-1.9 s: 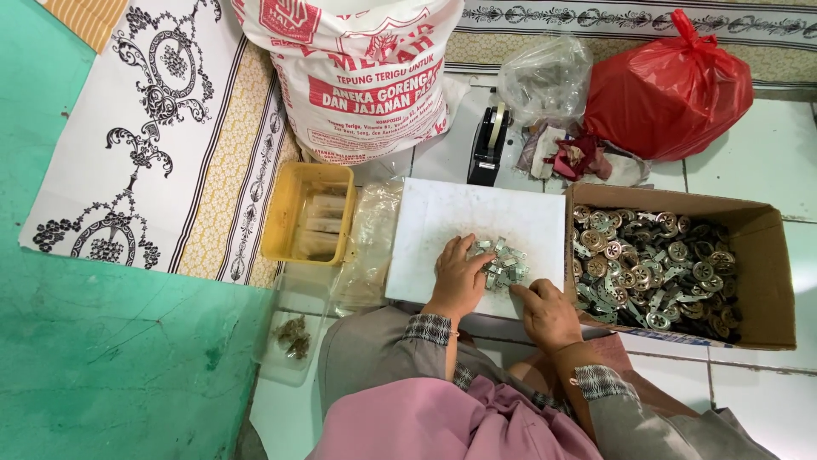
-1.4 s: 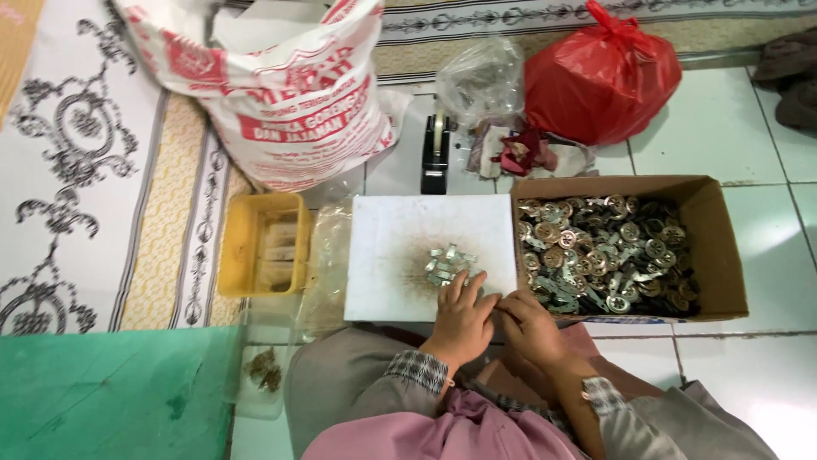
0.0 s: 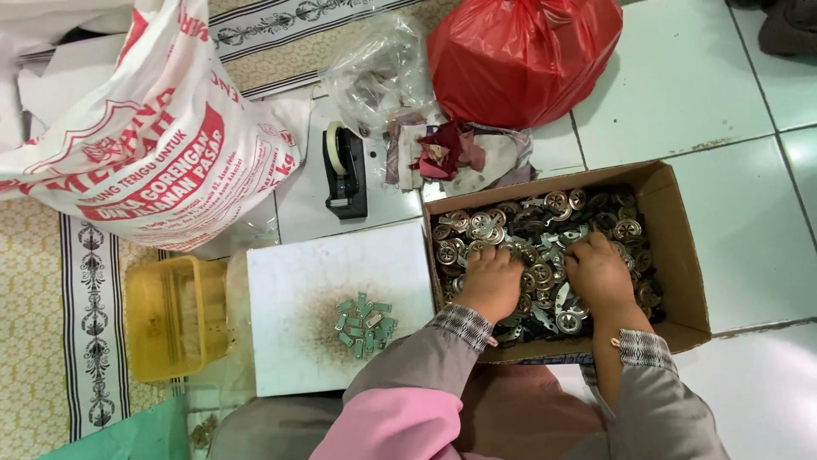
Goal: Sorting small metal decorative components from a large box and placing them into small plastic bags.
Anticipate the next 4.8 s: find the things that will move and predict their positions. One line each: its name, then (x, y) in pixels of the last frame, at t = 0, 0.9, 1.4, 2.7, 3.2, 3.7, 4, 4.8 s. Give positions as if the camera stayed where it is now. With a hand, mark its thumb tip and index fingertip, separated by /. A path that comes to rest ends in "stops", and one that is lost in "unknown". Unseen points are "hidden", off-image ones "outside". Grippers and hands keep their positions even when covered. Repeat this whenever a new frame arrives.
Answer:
small clear plastic bag: hidden hidden hidden hidden (246, 366) (225, 391) (265, 435) outside
left hand: (511, 278)/(512, 273) (564, 263)/(566, 261) (401, 359)/(401, 353) (225, 401)/(231, 396) (224, 379)/(225, 368) (201, 392)/(208, 383) (232, 384)/(231, 362) outside
right hand: (568, 260)/(570, 253) (593, 253)/(595, 244) (437, 332)/(430, 329) (356, 414)/(341, 405) (263, 380)/(261, 355) (245, 408)/(238, 404) outside outside

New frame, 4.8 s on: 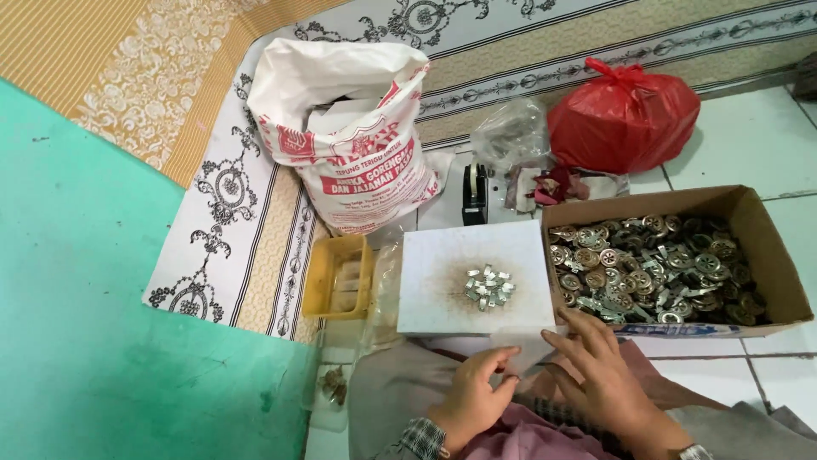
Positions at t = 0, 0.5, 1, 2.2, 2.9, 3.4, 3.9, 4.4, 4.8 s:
small clear plastic bag: (523, 355) (545, 354) (549, 363) (482, 360) (485, 343) (478, 348) (480, 353) (433, 323) (430, 329)
small silver metal clip: hidden hidden hidden (512, 298) (499, 286) (477, 334) hidden hidden hidden
left hand: (513, 379)/(515, 349) (527, 378)/(519, 374) (526, 380)/(516, 353) (462, 377)/(473, 360) (466, 361)/(479, 346) (463, 359)/(471, 330) (474, 361)/(475, 328) (419, 339)/(423, 308) (414, 347)/(415, 316)
right hand: (554, 370)/(549, 337) (572, 377)/(566, 364) (581, 377)/(575, 369) (514, 303)/(517, 294) (502, 291)/(505, 282) (487, 342)/(478, 331) (493, 350)/(474, 343) (513, 296)/(509, 289) (505, 299)/(515, 288)

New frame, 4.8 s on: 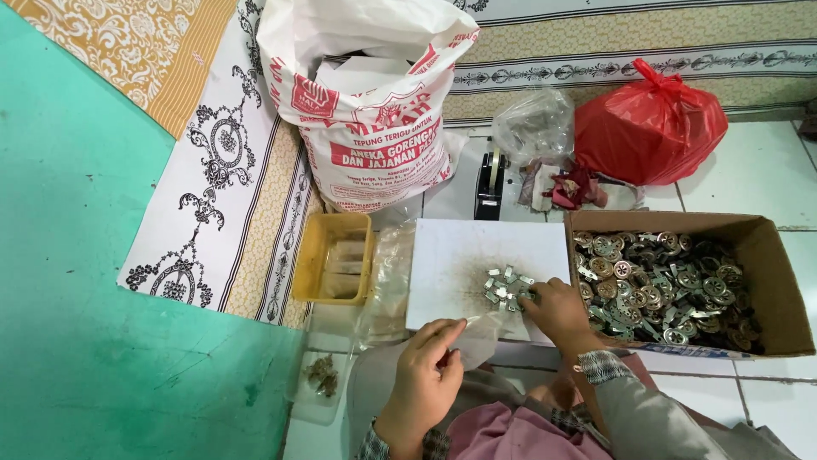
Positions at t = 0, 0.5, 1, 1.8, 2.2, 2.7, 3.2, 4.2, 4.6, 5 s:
small clear plastic bag: (479, 339) (472, 345) (479, 350) (488, 352) (490, 342) (472, 329) (470, 324) (466, 334) stops
small silver metal clip: hidden hidden hidden hidden hidden (530, 301) (520, 282) hidden hidden hidden
left hand: (456, 355)/(463, 322) (454, 358)/(461, 323) (460, 363)/(469, 329) (471, 357)/(480, 322) (471, 355)/(481, 321) (446, 339)/(462, 305) (445, 339)/(459, 306) (443, 348)/(456, 316) stops
right hand: (524, 301)/(534, 290) (533, 304)/(534, 301) (533, 307)/(534, 301) (505, 347)/(494, 331) (513, 328)/(513, 315) (536, 304)/(537, 293) (527, 295)/(530, 291) (514, 310)/(524, 305) (517, 315)/(522, 312) (514, 309)/(520, 308)

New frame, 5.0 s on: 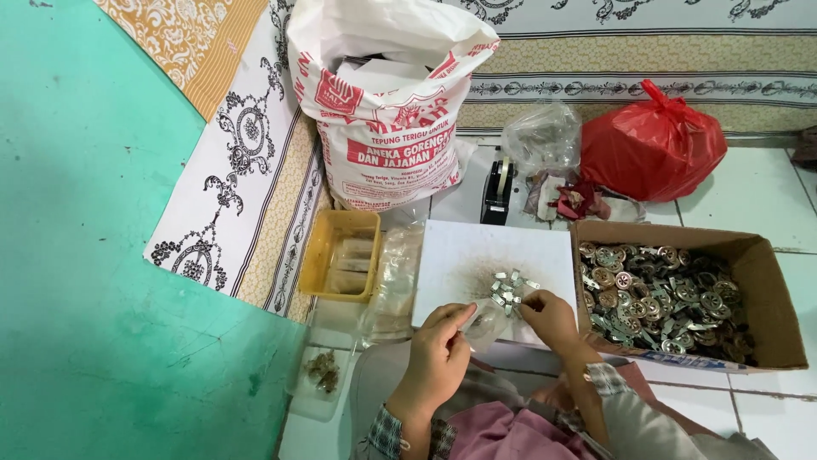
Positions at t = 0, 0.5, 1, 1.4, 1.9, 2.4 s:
small silver metal clip: (517, 302) (501, 286) hidden hidden hidden hidden
small silver metal clip: hidden hidden (521, 306) (522, 304) (483, 303) hidden
right hand: (521, 309)/(526, 309) (509, 299)/(511, 286) (528, 309)/(526, 305) (526, 309)/(525, 306) (490, 325)/(482, 310) (541, 277)/(539, 272)

